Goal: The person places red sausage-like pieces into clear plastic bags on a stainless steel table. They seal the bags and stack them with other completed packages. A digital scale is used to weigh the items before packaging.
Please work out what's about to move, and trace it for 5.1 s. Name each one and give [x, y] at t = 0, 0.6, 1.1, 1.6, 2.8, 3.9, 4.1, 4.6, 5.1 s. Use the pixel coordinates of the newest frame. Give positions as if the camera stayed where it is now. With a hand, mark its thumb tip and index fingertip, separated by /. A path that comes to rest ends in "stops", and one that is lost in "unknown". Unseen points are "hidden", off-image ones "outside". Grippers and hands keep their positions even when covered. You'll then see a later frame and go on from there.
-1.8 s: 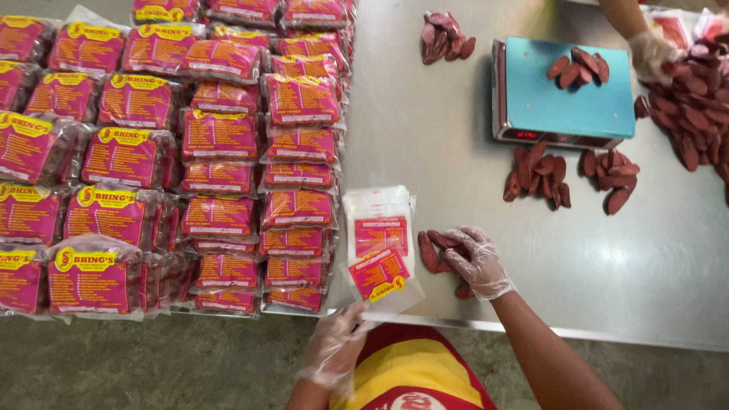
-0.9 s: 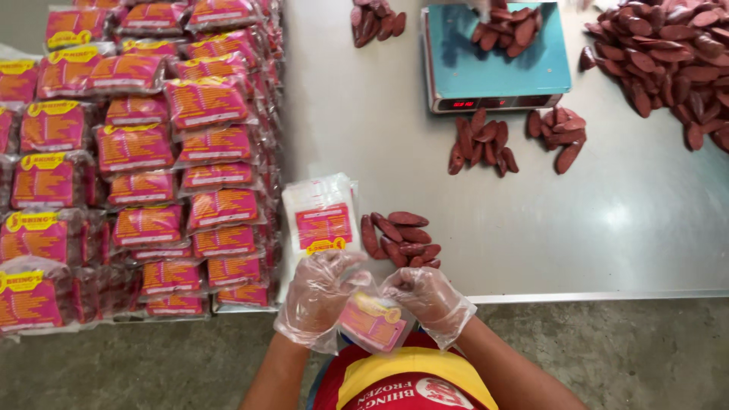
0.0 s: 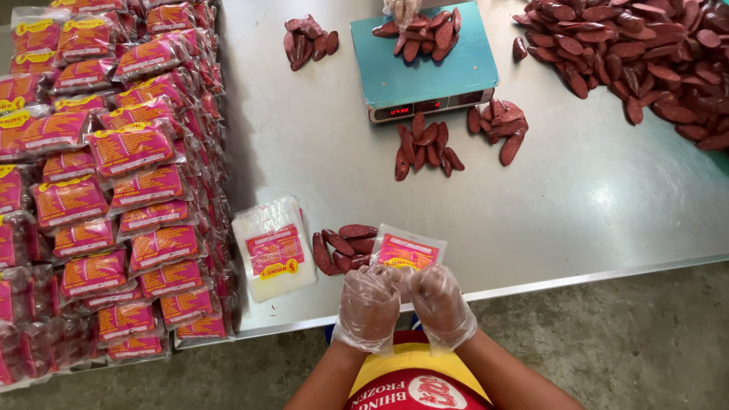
clear plastic bag with pink label: [407, 257] [407, 243] [418, 248] [469, 235] [446, 256] stops
left hand: [389, 288]/[393, 283] [392, 270]/[398, 263] [390, 255]/[401, 247] [359, 227]/[360, 220] [410, 267]/[407, 267] [350, 276]/[345, 265] [377, 291]/[379, 292] [417, 284]/[419, 294] [331, 253]/[339, 247]
right hand: [415, 280]/[420, 286] [434, 271]/[426, 264] [429, 276]/[420, 262] [441, 245]/[445, 240] [425, 269]/[422, 253] [436, 270]/[438, 244] [439, 272]/[438, 247] [429, 274]/[427, 259] [442, 283]/[430, 256]

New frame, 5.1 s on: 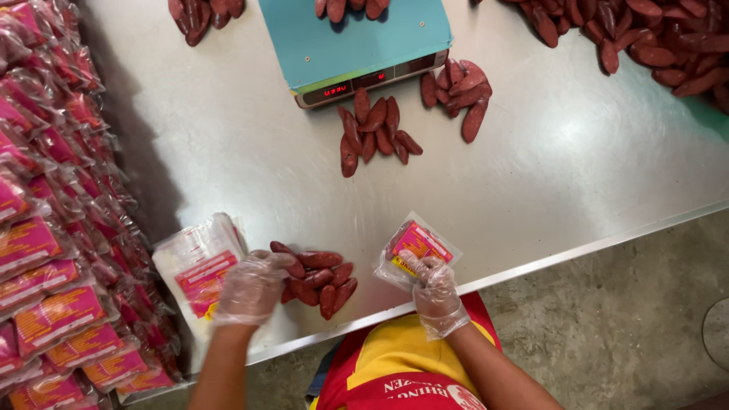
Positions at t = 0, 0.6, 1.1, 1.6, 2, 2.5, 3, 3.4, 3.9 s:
clear plastic bag with pink label: [417, 252] [421, 253] [425, 255] [427, 252] [412, 257] [414, 252] [428, 249] [425, 250] [408, 264]
left hand: [287, 274]/[296, 263] [310, 290]/[304, 282] [403, 293]/[397, 295] [412, 294]/[414, 285] [305, 295]/[292, 281] [361, 310]/[367, 300] [404, 292]/[398, 291] [387, 274]/[396, 260] [398, 296]/[401, 281]
right hand: [418, 281]/[402, 256] [421, 277]/[423, 244] [426, 294]/[422, 266] [430, 297]/[422, 267] [435, 259]/[427, 256] [434, 260]/[423, 252] [396, 261]/[383, 254] [390, 291]/[373, 277] [412, 228]/[397, 224]

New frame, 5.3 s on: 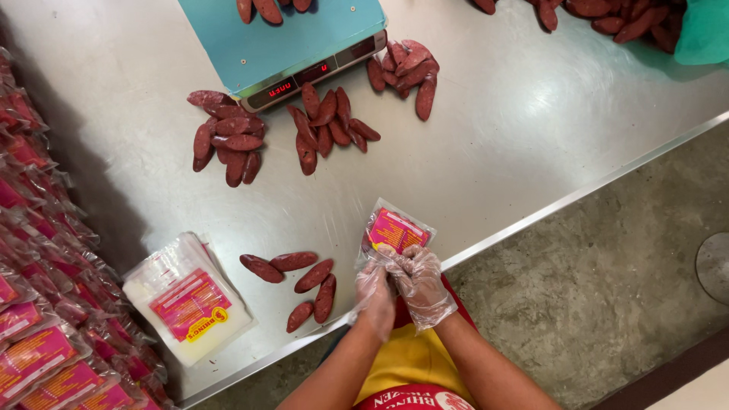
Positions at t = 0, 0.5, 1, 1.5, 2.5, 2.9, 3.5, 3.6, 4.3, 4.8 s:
red sausage slice: [300, 315] [303, 312] [360, 275] hidden hidden hidden hidden hidden hidden hidden
red sausage slice: [314, 276] [314, 276] [314, 276] [314, 276] [314, 276] [327, 280] [386, 288] hidden hidden hidden
red sausage slice: [326, 297] [326, 297] [326, 297] [326, 297] [326, 297] [326, 297] [326, 297] [326, 297] [343, 300] [384, 279]
left hand: [387, 264]/[389, 251] [303, 325]/[314, 310] [353, 285]/[353, 293] [273, 278]/[283, 257] [399, 275]/[401, 280] [322, 297]/[319, 271] [384, 286]/[391, 275] [395, 277]/[401, 273] [334, 313]/[333, 291] [390, 278]/[393, 276]
right hand: [389, 266]/[386, 252] [381, 268]/[377, 243] [378, 276]/[370, 256] [393, 271]/[378, 247] [402, 284]/[396, 266] [395, 283]/[398, 262] [401, 281]/[397, 262] [404, 281]/[398, 262] [395, 274]/[393, 251] [392, 275]/[386, 257]

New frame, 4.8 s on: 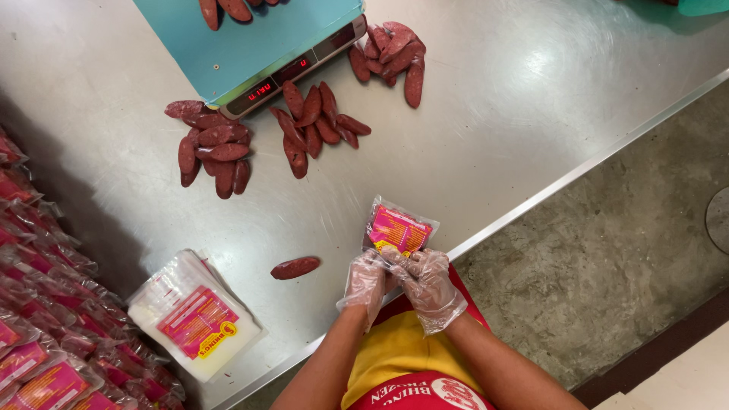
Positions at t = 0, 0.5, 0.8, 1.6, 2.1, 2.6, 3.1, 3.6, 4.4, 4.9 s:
clear plastic bag with pink label: [399, 232] [397, 235] [397, 236] [397, 236] [394, 235] [377, 248] [373, 250] [395, 236] [404, 220] [424, 216]
red sausage slice: [295, 268] [296, 275] [329, 290] [375, 293] hidden hidden hidden hidden hidden hidden
left hand: [392, 270]/[394, 267] [289, 291]/[287, 267] [318, 309]/[315, 291] [373, 303]/[377, 295] [358, 252]/[363, 254] [365, 285]/[362, 268] [363, 275]/[365, 251] [397, 246]/[383, 241] [389, 249]/[343, 215] [414, 271]/[409, 241]
right hand: [392, 269]/[385, 251] [384, 265]/[379, 239] [379, 266]/[375, 249] [381, 272]/[372, 253] [379, 273]/[369, 254] [399, 275]/[386, 248] [402, 255]/[393, 233] [415, 224]/[394, 215] [414, 191]/[385, 192] [432, 190]/[399, 193]

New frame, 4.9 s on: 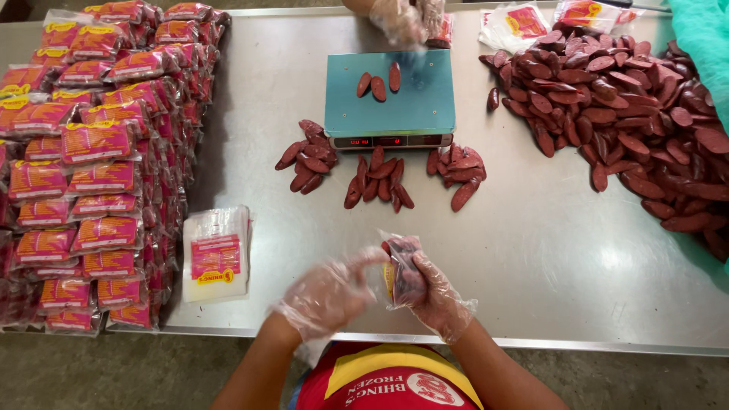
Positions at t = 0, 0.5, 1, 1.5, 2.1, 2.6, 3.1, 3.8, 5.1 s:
clear plastic bag with pink label: [403, 270] [395, 299] [377, 286] [363, 303] [352, 291] [145, 143] [114, 64] [106, 78] [106, 78]
bunch of red sausage slices: [308, 157] [308, 157] [308, 157] [308, 157] [308, 157] [308, 157] [308, 157] [321, 147] [292, 255]
left hand: [366, 291]/[376, 271] [378, 307]/[383, 252] [365, 263]/[377, 265] [354, 294]/[354, 303] [350, 311]/[350, 289] [166, 153]/[167, 143] [113, 75]/[130, 69] [338, 147]/[342, 138] [227, 270]/[229, 267]
right hand: [417, 254]/[397, 246] [404, 272]/[386, 283] [394, 279]/[387, 272] [369, 306]/[375, 292] [400, 265]/[401, 264] [380, 270]/[386, 270] [378, 258]/[380, 262] [378, 248]/[380, 252] [268, 276]/[273, 243]

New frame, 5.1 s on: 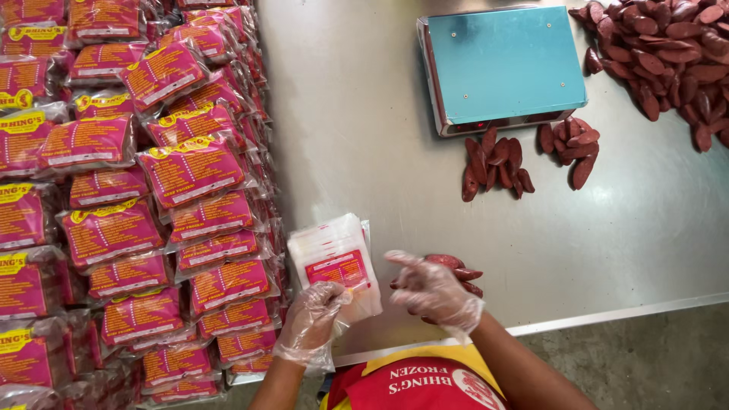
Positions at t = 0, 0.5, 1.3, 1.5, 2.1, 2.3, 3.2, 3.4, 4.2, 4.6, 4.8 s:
clear plastic bag with pink label: [338, 277] [385, 269] [495, 264] [520, 249] [535, 281] [546, 278] [518, 272] [514, 270] [513, 267] [516, 266] [528, 264]
left hand: [346, 297]/[344, 293] [380, 271]/[381, 249] [489, 253]/[518, 231] [525, 263]/[552, 243] [532, 303]/[555, 288] [462, 316]/[455, 294] [476, 331]/[478, 323] [499, 339]/[497, 310] [485, 290]/[476, 288] [482, 275]/[478, 268] [477, 290]/[475, 270]
right hand: [400, 299]/[389, 259] [396, 266]/[394, 240] [503, 259]/[504, 232] [546, 256]/[550, 226] [534, 304]/[531, 289] [545, 288]/[540, 275] [500, 289]/[509, 270] [505, 294]/[509, 271] [509, 301]/[503, 277] [513, 300]/[508, 282] [527, 292]/[515, 269]

